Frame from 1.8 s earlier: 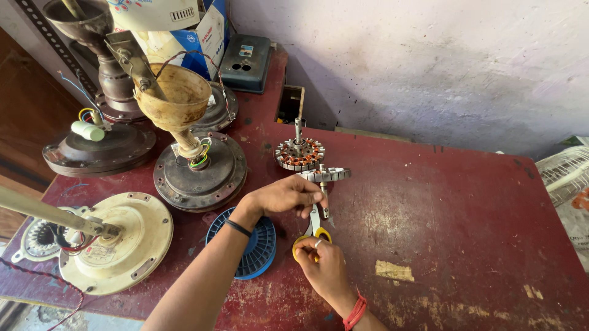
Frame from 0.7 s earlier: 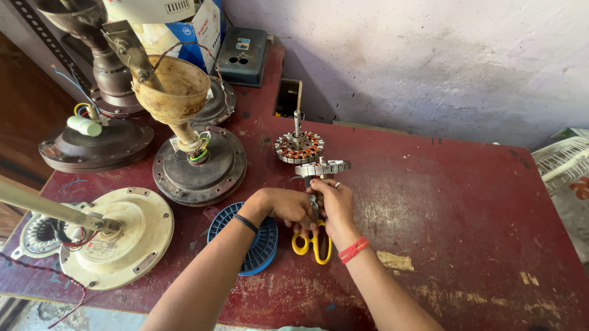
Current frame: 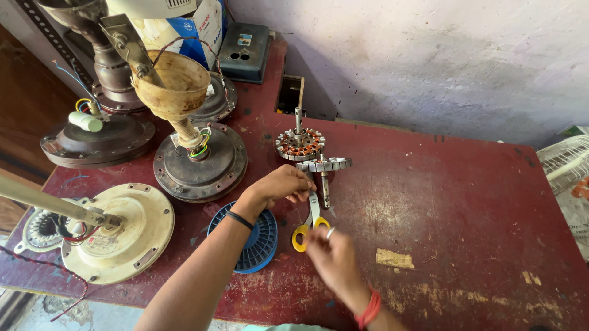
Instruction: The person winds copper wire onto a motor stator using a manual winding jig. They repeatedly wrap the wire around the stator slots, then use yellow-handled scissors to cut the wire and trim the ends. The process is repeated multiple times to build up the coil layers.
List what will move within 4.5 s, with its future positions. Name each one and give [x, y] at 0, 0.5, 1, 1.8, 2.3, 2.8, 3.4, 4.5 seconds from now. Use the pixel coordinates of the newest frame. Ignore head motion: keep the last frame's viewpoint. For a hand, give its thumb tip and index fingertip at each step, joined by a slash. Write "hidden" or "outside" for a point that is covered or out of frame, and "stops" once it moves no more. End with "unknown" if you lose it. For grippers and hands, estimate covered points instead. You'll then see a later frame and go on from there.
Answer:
thin copper wire strand: [308, 213] [309, 201] [309, 224] [303, 222] [308, 201] [309, 227] [304, 216] [307, 192]
left hand: [308, 183]/[313, 191] [307, 212]/[308, 218] [313, 185]/[314, 196] [313, 181]/[314, 192] [307, 212]/[309, 220] [309, 199]/[316, 198] [318, 174]/[325, 184] [311, 180]/[314, 187]
right hand: [309, 240]/[306, 240] [317, 184]/[313, 184] [305, 254]/[302, 251] [300, 252]/[296, 248] [309, 181]/[308, 178] [305, 255]/[305, 251] [295, 256]/[299, 250] [320, 194]/[315, 197]

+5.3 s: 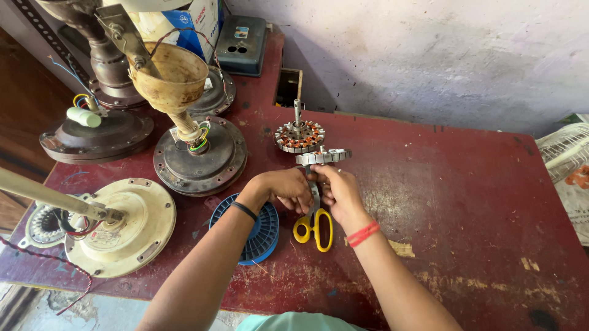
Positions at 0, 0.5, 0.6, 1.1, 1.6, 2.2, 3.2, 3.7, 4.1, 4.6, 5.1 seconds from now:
thin copper wire strand: [310, 188] [306, 237] [305, 244] [298, 215] [320, 202] [309, 211] [312, 222] [308, 210] [326, 204] [311, 189] [317, 201]
left hand: [307, 205]/[310, 205] [311, 184]/[319, 187] [313, 180]/[319, 184] [311, 161]/[320, 168] [314, 213]/[318, 220] [311, 177]/[319, 183] [313, 178]/[320, 183] [308, 163]/[317, 169] [317, 210]/[324, 216] [306, 194]/[313, 196] [313, 182]/[317, 190]
right hand: [320, 170]/[315, 171] [309, 264]/[308, 267] [306, 274]/[306, 279] [301, 261]/[300, 268] [331, 189]/[328, 194] [309, 233]/[305, 236] [313, 254]/[311, 256] [308, 248]/[313, 265] [337, 201]/[329, 203] [321, 193]/[317, 190] [322, 220]/[318, 217]

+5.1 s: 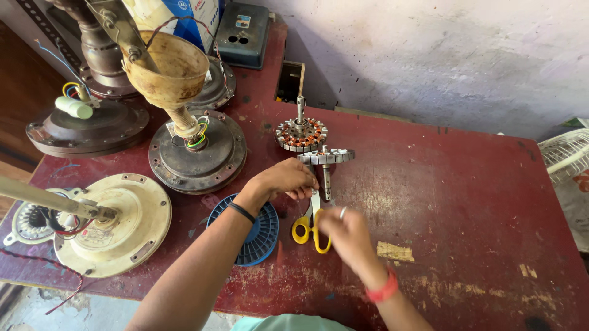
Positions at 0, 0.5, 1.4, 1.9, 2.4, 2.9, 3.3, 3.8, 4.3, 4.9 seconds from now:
blue spool of copper wire: [247, 231] [247, 231] [247, 231] [247, 231] [247, 231] [245, 227] [264, 224] [298, 191] [280, 169] [290, 171]
thin copper wire strand: [317, 202] [313, 201] [323, 217] [315, 193] [317, 230] [320, 249] [308, 227] [300, 225] [292, 223] [280, 203]
left hand: [313, 183]/[316, 190] [309, 181]/[313, 186] [324, 205]/[327, 211] [314, 216]/[313, 217] [302, 188]/[306, 188] [268, 256]/[269, 206] [265, 229]/[247, 182] [276, 180]/[269, 163] [275, 174]/[244, 148] [282, 173]/[250, 143]
right hand: [322, 222]/[317, 219] [319, 215]/[315, 211] [328, 235]/[322, 231] [320, 171]/[317, 171] [330, 263]/[325, 259] [326, 248]/[324, 239] [317, 228]/[314, 215] [320, 209]/[296, 218] [302, 248]/[300, 261] [291, 214]/[280, 217]

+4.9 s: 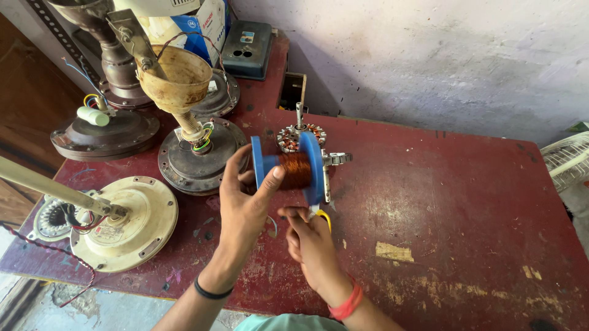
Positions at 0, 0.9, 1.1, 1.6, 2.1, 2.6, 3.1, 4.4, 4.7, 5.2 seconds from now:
blue spool of copper wire: [289, 170] [297, 195] [309, 224] [284, 206] [244, 226] [245, 235] stops
thin copper wire strand: [281, 202] [314, 183] [324, 177] [303, 180] [294, 203] [300, 199] [299, 183] [292, 189] [290, 187] [311, 196]
left hand: [281, 170]/[252, 145] [282, 175]/[271, 151] [272, 187]/[294, 169] [298, 188]/[280, 164] [242, 246]/[266, 202] [288, 229]/[281, 195] [293, 168]/[309, 156] [297, 168]/[307, 153] [298, 163]/[305, 147] [314, 177]/[321, 155]
right hand: [291, 213]/[281, 216] [280, 270]/[268, 271] [327, 160]/[324, 156] [314, 182]/[310, 175] [295, 209]/[296, 198] [302, 199]/[302, 199] [300, 187]/[298, 182] [301, 170]/[296, 167] [299, 154]/[298, 155] [325, 219]/[316, 212]

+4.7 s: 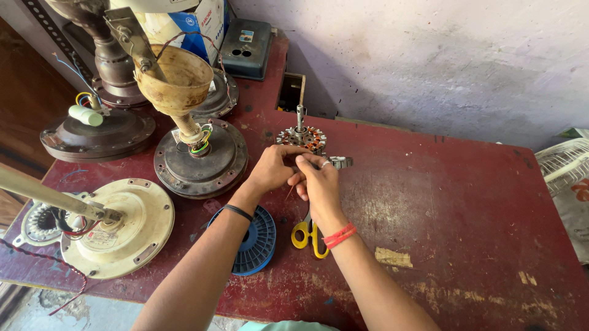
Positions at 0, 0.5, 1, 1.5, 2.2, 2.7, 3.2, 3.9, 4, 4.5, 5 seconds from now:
bare steel stator with shaft: [329, 163] [325, 164] [325, 167] [326, 165] [327, 167] [326, 168] [318, 168] [324, 168] [329, 167] stops
thin copper wire strand: [291, 191] [312, 200] [315, 191] [315, 203] [319, 191] [315, 188] [311, 183] hidden hidden hidden hidden
left hand: [300, 166]/[307, 150] [316, 181]/[323, 159] [304, 175]/[322, 158] [306, 179]/[322, 160] [312, 179]/[319, 159] [304, 174]/[315, 158] [295, 175]/[305, 162] [311, 178]/[317, 158] [316, 179]/[321, 160] [322, 174]/[326, 157] [319, 174]/[325, 158]
right hand: [301, 158]/[300, 159] [325, 224]/[316, 216] [326, 196]/[324, 193] [319, 222]/[316, 224] [327, 202]/[333, 191] [321, 197]/[326, 190] [319, 190]/[319, 189] [321, 193]/[330, 185] [324, 191]/[330, 186] [297, 237]/[305, 223] [297, 225]/[308, 216]

